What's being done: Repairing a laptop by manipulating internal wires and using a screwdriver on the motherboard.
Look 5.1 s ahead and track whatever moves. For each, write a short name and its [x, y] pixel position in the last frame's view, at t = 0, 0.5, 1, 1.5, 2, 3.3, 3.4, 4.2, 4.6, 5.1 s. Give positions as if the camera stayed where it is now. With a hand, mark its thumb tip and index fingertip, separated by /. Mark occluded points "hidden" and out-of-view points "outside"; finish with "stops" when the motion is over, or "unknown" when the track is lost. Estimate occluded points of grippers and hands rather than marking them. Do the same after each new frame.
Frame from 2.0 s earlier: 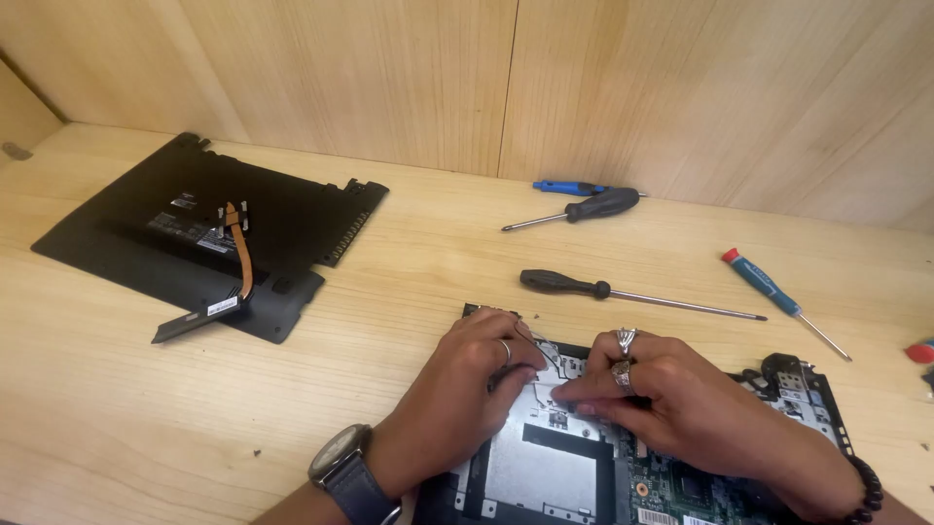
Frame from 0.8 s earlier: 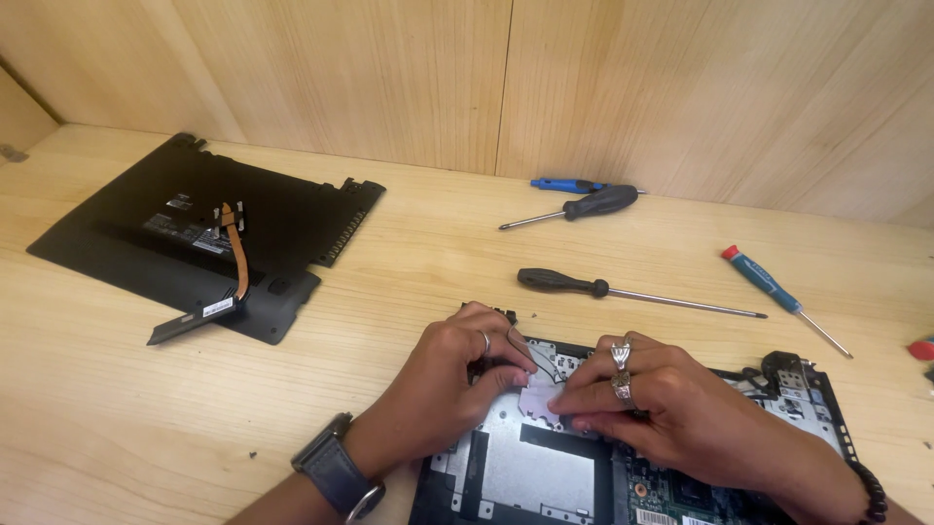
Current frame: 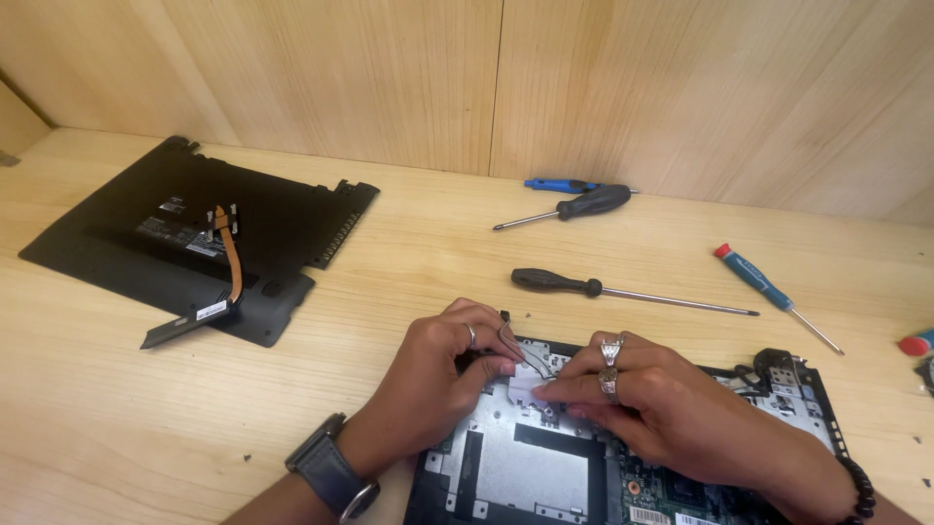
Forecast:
thin black and grey antenna wires: [533, 359] [531, 357] [529, 358] [526, 359] [529, 354] [522, 352] [524, 350] [522, 345] [528, 320] [528, 320]
left hand: [514, 364]/[522, 363] [512, 359]/[525, 356] [514, 358]/[520, 364] [512, 368]/[522, 372] [518, 365]/[520, 365] [502, 369]/[505, 359] [506, 366]/[498, 359] [503, 361]/[506, 362] stops
right hand: [572, 407]/[532, 397] [573, 403]/[534, 394] [570, 407]/[534, 399] [561, 431]/[524, 410] [561, 420]/[527, 392] [555, 426]/[524, 401] [554, 425]/[522, 398] [531, 423]/[530, 385] [532, 422]/[526, 373] [536, 418]/[529, 370]

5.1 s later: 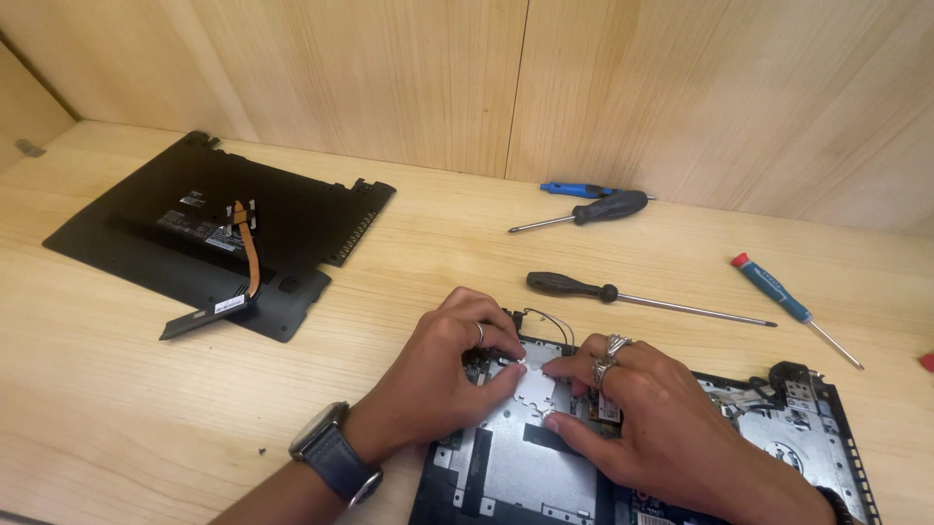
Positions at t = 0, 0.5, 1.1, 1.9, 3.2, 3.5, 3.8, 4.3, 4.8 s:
small silver metal plate: [537, 386] [537, 384] [538, 386] [535, 385] [539, 379] [537, 380] [540, 379] [536, 380] [550, 363]
thin black and grey antenna wires: [547, 319] [547, 319] [547, 319] [547, 319] [547, 319] [547, 319] [547, 319] [547, 319] [549, 350]
left hand: [523, 373]/[524, 364] [527, 403]/[524, 363] [527, 403]/[525, 363] [514, 400]/[527, 363] [531, 403]/[519, 362] [525, 397]/[518, 362] [524, 399]/[518, 362] [521, 392]/[508, 374] [530, 352]/[512, 345]
right hand: [549, 421]/[543, 372] [566, 393]/[538, 373] [583, 385]/[536, 376] [574, 397]/[533, 379] [574, 393]/[542, 364] [568, 396]/[540, 368] [570, 396]/[539, 369] [556, 416]/[539, 370] [588, 399]/[566, 385]

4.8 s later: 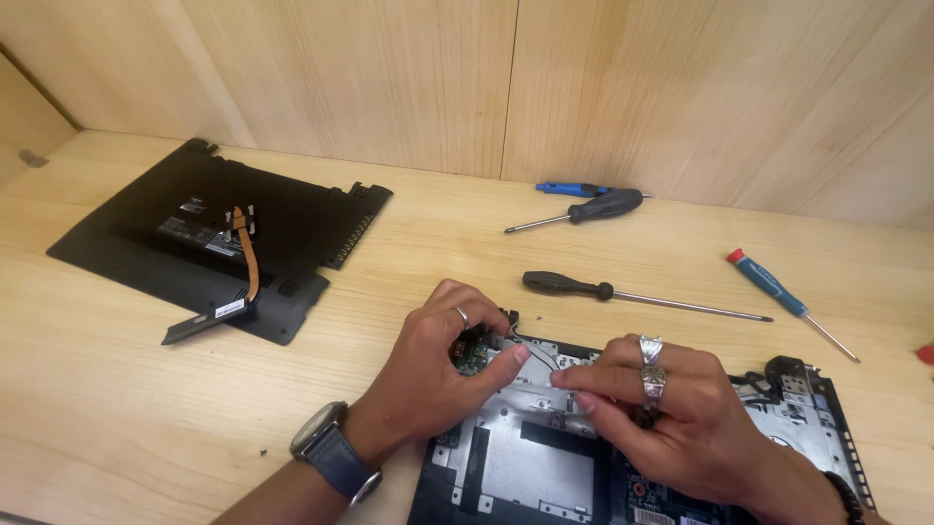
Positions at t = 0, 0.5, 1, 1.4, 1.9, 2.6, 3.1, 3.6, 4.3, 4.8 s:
small silver metal plate: [541, 359] [616, 501] [914, 324] [899, 261] [828, 289] [759, 318] stops
thin black and grey antenna wires: [540, 346] [541, 362] [539, 389] [539, 389] [539, 389] [539, 389] [539, 389] [539, 389] [525, 397] [517, 383]
left hand: [523, 349]/[506, 342] [520, 349]/[506, 349] [477, 370]/[519, 322] [458, 381]/[513, 320] [466, 338]/[488, 275] [494, 350]/[471, 285] [486, 346]/[470, 294] [508, 353]/[494, 310] [485, 343]/[507, 343] [511, 302]/[508, 321]
right hand: [580, 394]/[558, 380] [633, 461]/[619, 487] [905, 291]/[923, 293] [897, 239]/[904, 233] [769, 277]/[775, 295] [782, 257]/[762, 251] [775, 246]/[756, 249] [769, 259]/[749, 262] [760, 259]/[738, 263] [768, 335]/[738, 309]

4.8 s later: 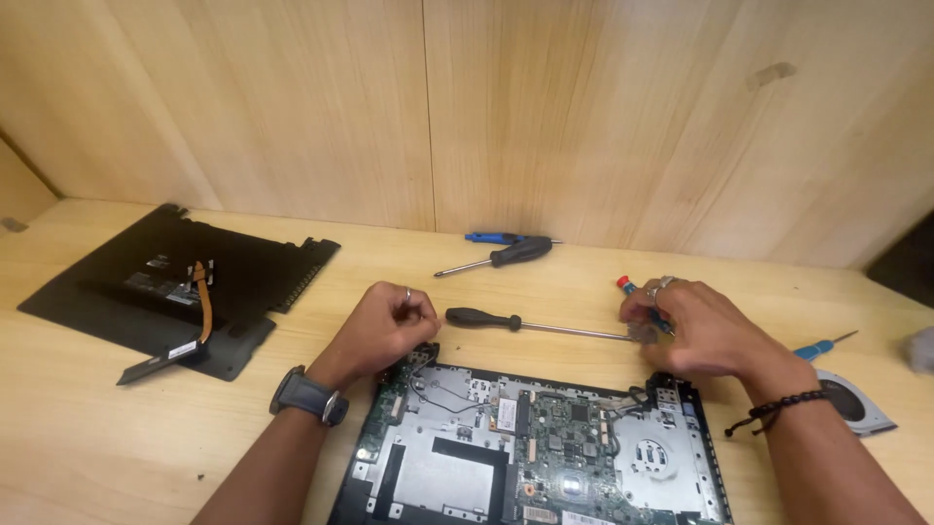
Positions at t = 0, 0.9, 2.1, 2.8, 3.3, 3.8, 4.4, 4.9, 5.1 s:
small silver metal plate: [645, 332] [522, 327] [441, 383] [439, 385] [432, 382] [441, 400] [432, 382] [441, 392] [424, 378]
thin black and grey antenna wires: [429, 388] [458, 333] [445, 326] [443, 321] [446, 320] [441, 326] stops
left hand: [433, 326]/[431, 342] [451, 329]/[459, 344] [467, 319]/[414, 316] stops
right hand: [659, 352]/[635, 332] [531, 351]/[508, 337] [469, 411]/[458, 396] [468, 412]/[460, 384] [461, 398]/[466, 394] [472, 422]/[472, 419] [474, 384]/[469, 393] [483, 419]/[465, 399] [458, 408]/[452, 385]

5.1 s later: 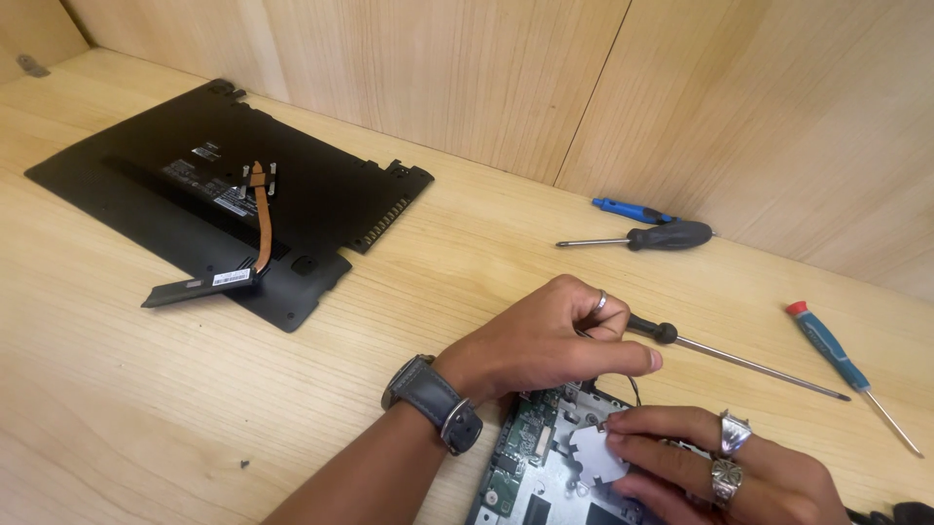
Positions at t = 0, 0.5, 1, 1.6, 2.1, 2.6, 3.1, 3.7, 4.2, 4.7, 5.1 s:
thin black and grey antenna wires: [633, 386] [628, 385] [625, 345] [623, 344] [625, 344] [624, 343] [624, 344] [622, 346] [620, 346] [623, 344] [628, 344]
right hand: [616, 486]/[611, 450] [612, 483]/[590, 467] [618, 483]/[593, 458] [618, 499]/[596, 465] [624, 510]/[601, 459] [635, 486]/[612, 457] [633, 498]/[605, 467] [603, 484]/[588, 455] [597, 480]/[585, 442] [604, 495]/[600, 424] [606, 491]/[604, 404]

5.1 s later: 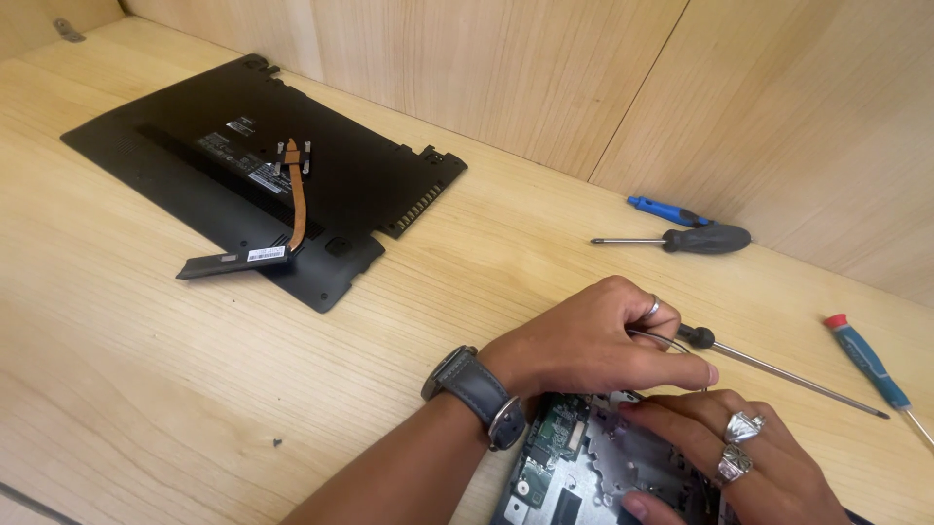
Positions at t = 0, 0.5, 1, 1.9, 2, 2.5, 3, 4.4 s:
small silver metal plate: [614, 465] [610, 461] [609, 466] [604, 456] [603, 455] [605, 455] [616, 445] [621, 454]
thin black and grey antenna wires: [673, 344] [668, 344] [671, 345] [658, 331] [657, 329] [663, 327] [662, 328] [661, 339]
left hand: [711, 381]/[622, 331] [708, 379]/[619, 333] [705, 381]/[620, 335] [708, 363]/[618, 334] [719, 361]/[621, 342] [739, 359]/[620, 335] [734, 363]/[620, 334] [737, 372]/[619, 332]
right hand: [628, 491]/[632, 404] [626, 482]/[614, 403] [618, 477]/[599, 446] [623, 439]/[601, 418] [629, 430]/[599, 434] [631, 437]/[606, 432] [634, 411]/[599, 383] [620, 505]/[641, 418]

